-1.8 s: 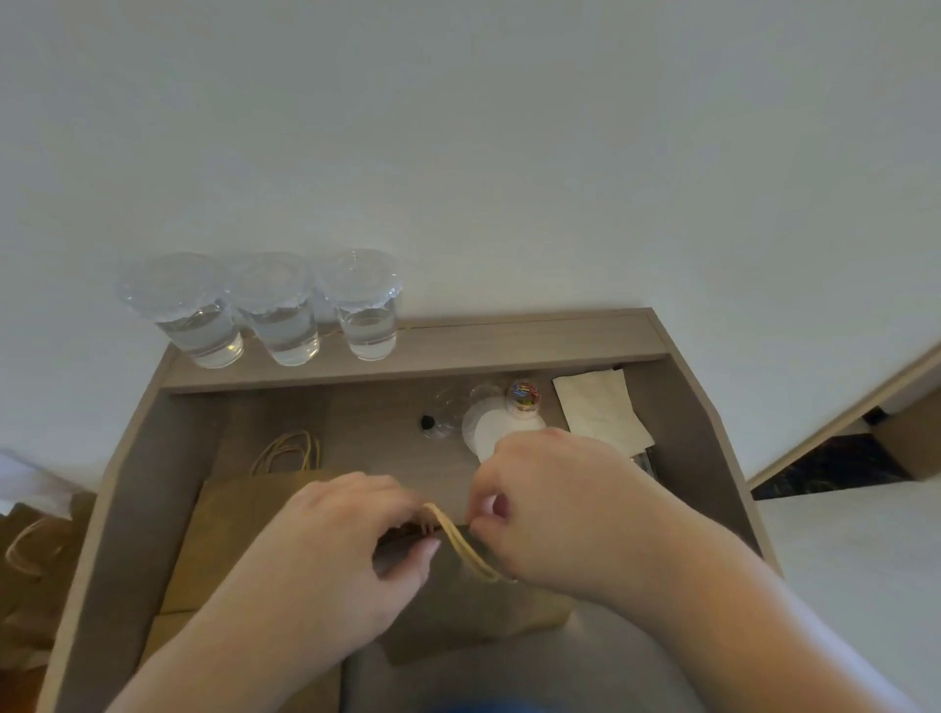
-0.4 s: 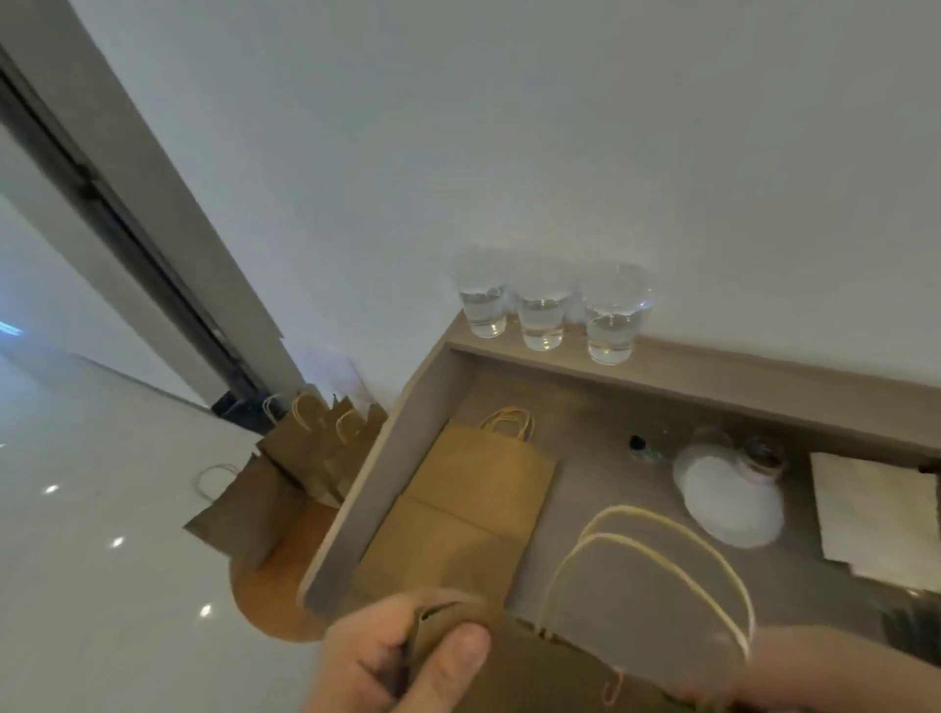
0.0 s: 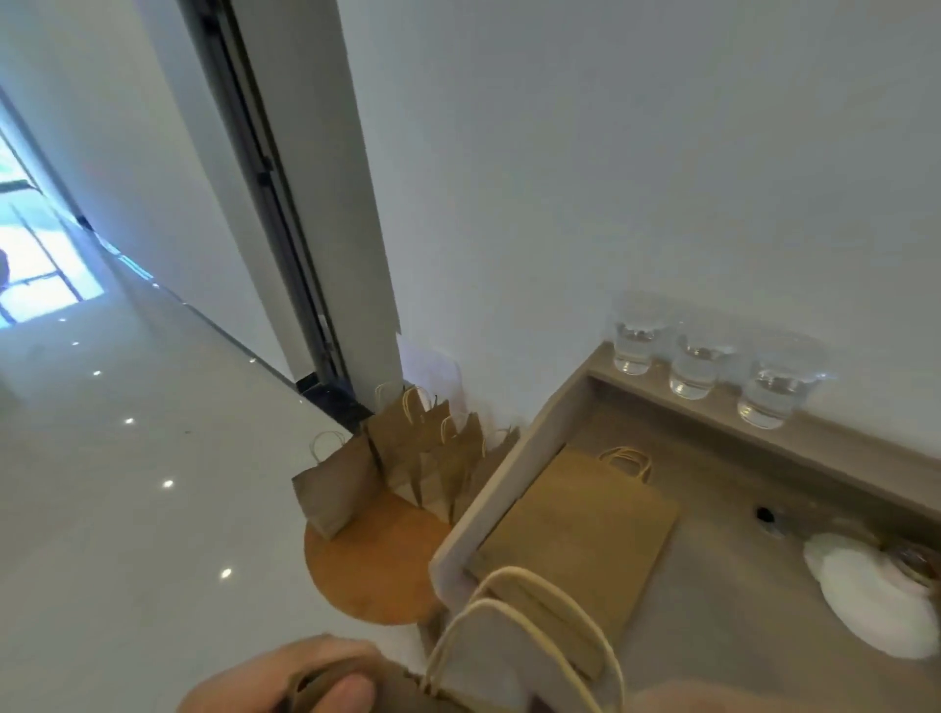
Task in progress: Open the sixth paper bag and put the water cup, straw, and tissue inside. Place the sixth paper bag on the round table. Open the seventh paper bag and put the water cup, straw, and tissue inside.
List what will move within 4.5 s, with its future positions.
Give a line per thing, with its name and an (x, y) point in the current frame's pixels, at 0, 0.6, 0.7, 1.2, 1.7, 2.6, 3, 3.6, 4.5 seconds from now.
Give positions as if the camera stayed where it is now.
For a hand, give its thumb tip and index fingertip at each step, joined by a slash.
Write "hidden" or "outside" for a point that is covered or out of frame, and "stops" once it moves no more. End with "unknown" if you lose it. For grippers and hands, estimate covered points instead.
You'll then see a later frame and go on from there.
brown paper bag with handles: hidden hidden hidden (356, 504) (357, 490) (369, 485) stops
brown paper bag with handles: (576, 551) (576, 551) (576, 551) (576, 551) (576, 551) (576, 551) (576, 551) (576, 551) (586, 529)

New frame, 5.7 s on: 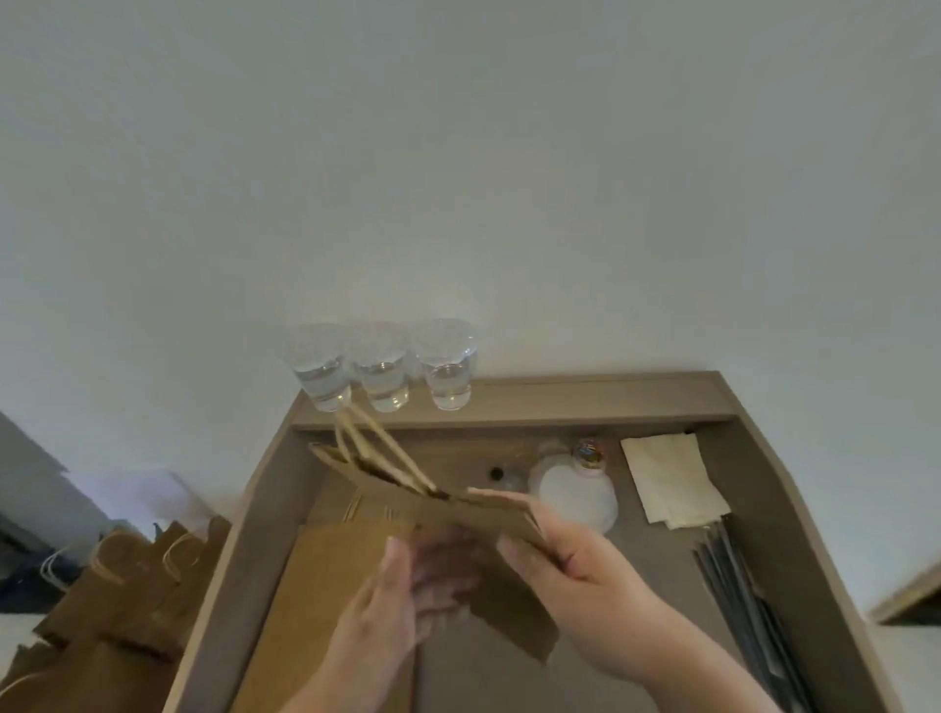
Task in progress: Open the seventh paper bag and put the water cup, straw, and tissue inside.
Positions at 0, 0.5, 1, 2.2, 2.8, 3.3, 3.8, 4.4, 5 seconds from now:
brown paper bag with handles: (463, 537) (436, 531) (420, 551) (386, 499) (405, 533) (500, 586) (504, 602) (507, 563) (545, 581)
clear lidded cup of water: (447, 365) (447, 365) (447, 365) (447, 365) (470, 362) (493, 475) (505, 597) (530, 608) (530, 608)
right hand: (504, 547)/(471, 515) (401, 593)/(480, 455) (460, 561)/(451, 516) (485, 320)/(472, 319) (432, 362)/(462, 297) (445, 527)/(475, 418) (501, 624)/(513, 558) (771, 371)/(730, 398) (704, 591)/(709, 600)

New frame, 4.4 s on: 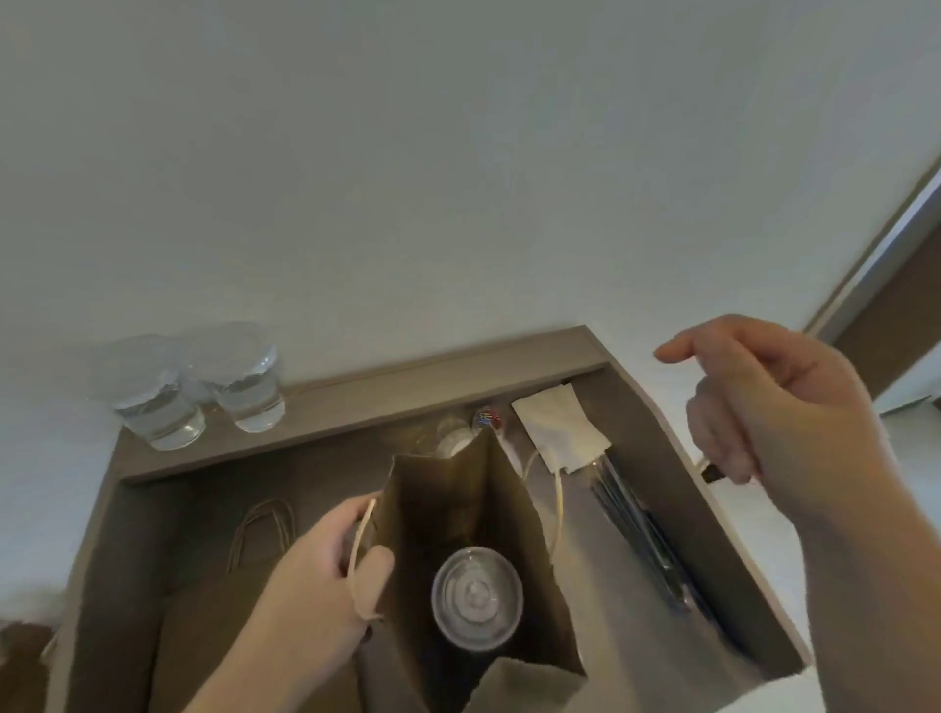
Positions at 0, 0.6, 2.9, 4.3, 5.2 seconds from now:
brown paper bag with handles: (470, 573) (496, 577) (469, 608) (484, 579) (483, 586)
beige paper tissue: (560, 426) (560, 426) (560, 426) (553, 421) (496, 555)
left hand: (409, 546)/(402, 512) (446, 527)/(445, 485) (393, 567)/(391, 552) (323, 704)/(352, 653) (388, 620)/(414, 591)
right hand: (699, 333)/(659, 362) (605, 519)/(610, 526) (536, 663)/(522, 558) (572, 420)/(567, 414) (497, 483)/(463, 462)

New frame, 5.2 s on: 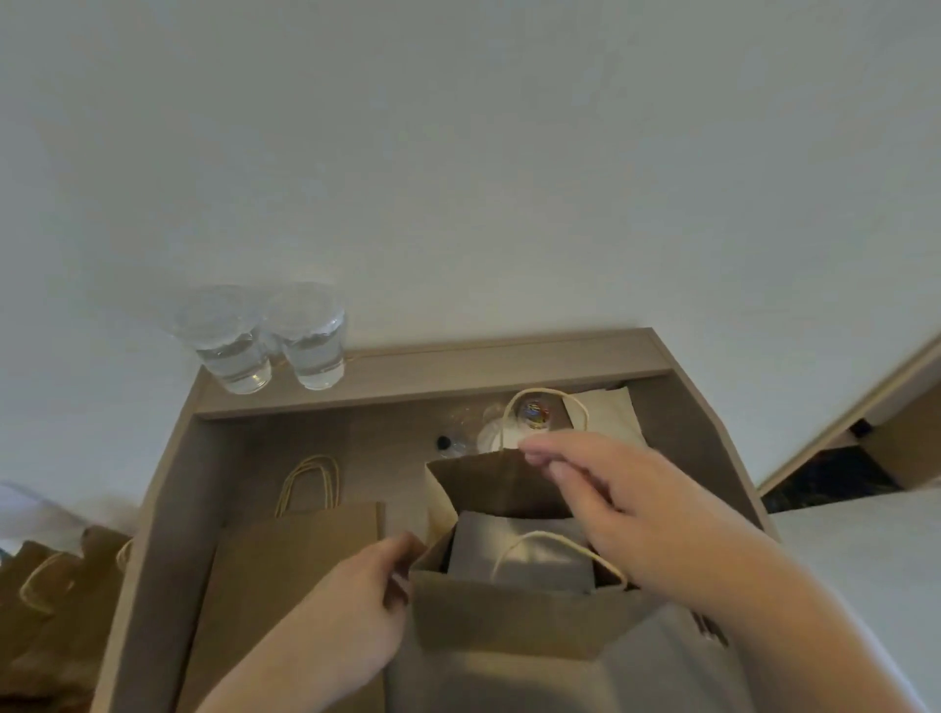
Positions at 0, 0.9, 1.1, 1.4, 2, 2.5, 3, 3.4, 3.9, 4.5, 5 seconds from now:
brown paper bag with handles: (515, 573) (525, 568) (530, 578) (535, 580) (540, 571) (548, 574) (546, 571) (538, 576) (538, 576) (548, 590) (525, 599)
small paper clip: hidden hidden hidden hidden hidden hidden hidden (553, 440) (537, 457) (543, 491) (532, 529)
left hand: (420, 587)/(448, 565) (478, 590)/(465, 548) (492, 579)/(434, 529) (506, 546)/(494, 533) (503, 562)/(489, 545) (517, 566)/(486, 538) (504, 566)/(478, 520) (417, 452)/(463, 473) (541, 458)/(540, 465) (564, 609)/(547, 509) (538, 535)/(531, 531)
right hand: (548, 473)/(515, 447) (611, 586)/(602, 556) (610, 570)/(617, 531) (585, 545)/(576, 522) (555, 420)/(544, 411) (526, 412)/(525, 412) (545, 414)/(541, 421) (555, 445)/(550, 436) (536, 445)/(527, 435) (544, 486)/(550, 496) (534, 525)/(539, 532)

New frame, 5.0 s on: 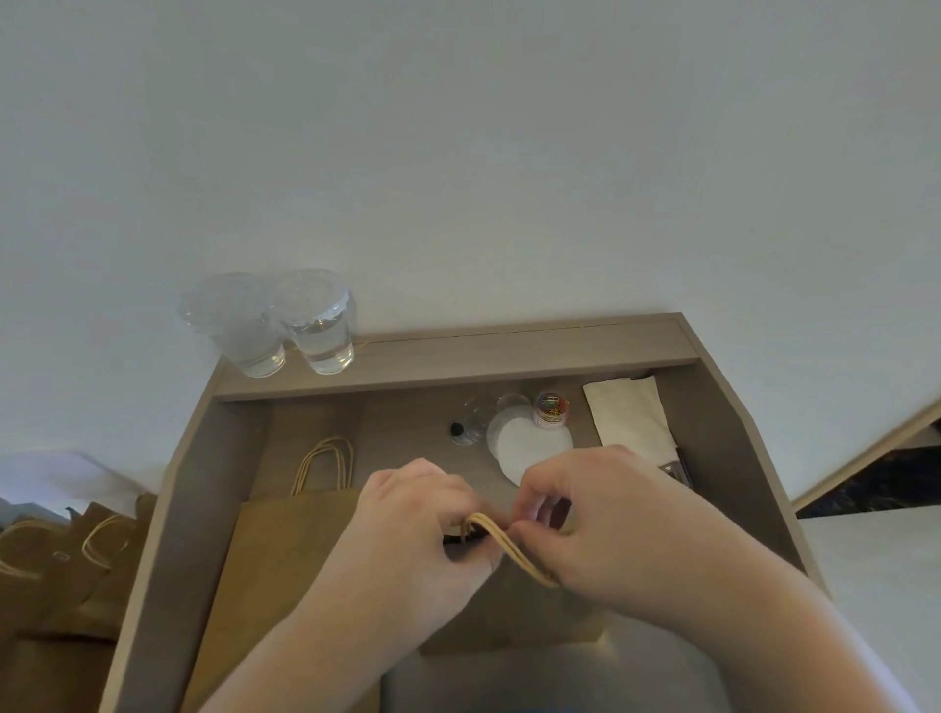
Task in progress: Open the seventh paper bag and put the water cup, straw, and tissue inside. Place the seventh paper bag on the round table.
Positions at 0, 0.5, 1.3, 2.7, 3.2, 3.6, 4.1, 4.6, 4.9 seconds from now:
brown paper bag with handles: (507, 595) (499, 595) (526, 592) outside outside outside (40, 709) (71, 700) (71, 700)
small paper clip: (507, 526) (502, 529) (529, 528) hidden hidden hidden hidden hidden hidden
left hand: (514, 533)/(511, 528) (484, 529)/(482, 533) (426, 533)/(440, 524) unknown
right hand: (508, 523)/(515, 529) (494, 512)/(503, 522) (621, 545)/(623, 547) outside outside outside outside/(29, 696) outside (286, 617)/(357, 585)

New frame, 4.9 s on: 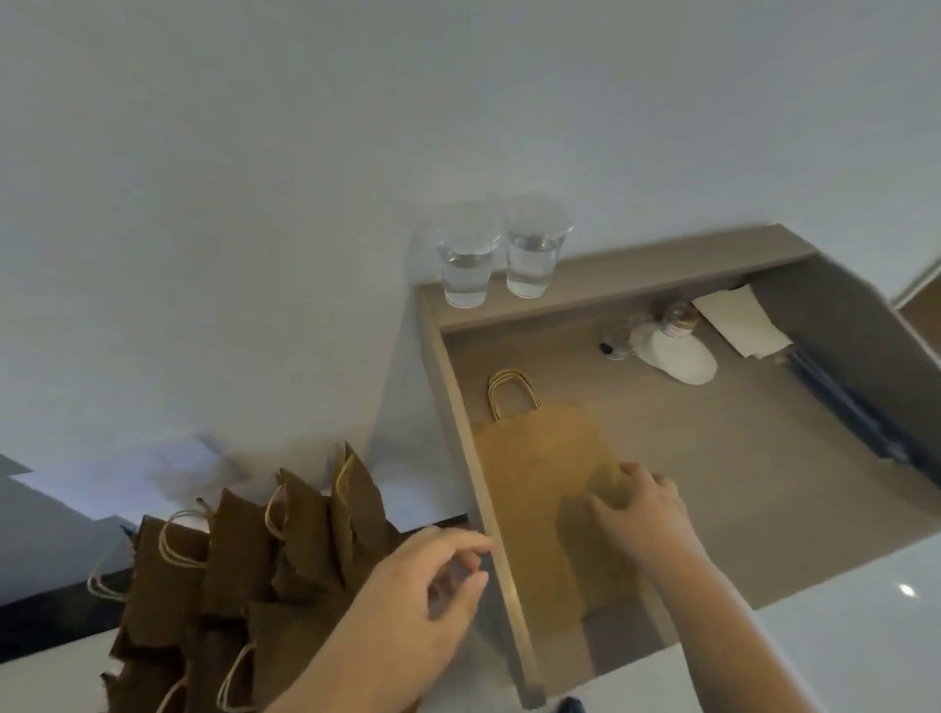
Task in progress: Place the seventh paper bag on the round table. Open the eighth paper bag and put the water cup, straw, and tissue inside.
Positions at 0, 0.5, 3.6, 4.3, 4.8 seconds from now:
brown paper bag with handles: (556, 515) (560, 509) (802, 359) (782, 332) (798, 366)
left hand: (484, 571)/(497, 540) (575, 554)/(565, 533) (746, 331)/(732, 261) (680, 319)/(675, 250) (742, 354)/(720, 289)
right hand: (586, 498)/(618, 469) (598, 486)/(627, 480) (844, 334)/(848, 341) (908, 271)/(846, 282) (903, 305)/(844, 317)

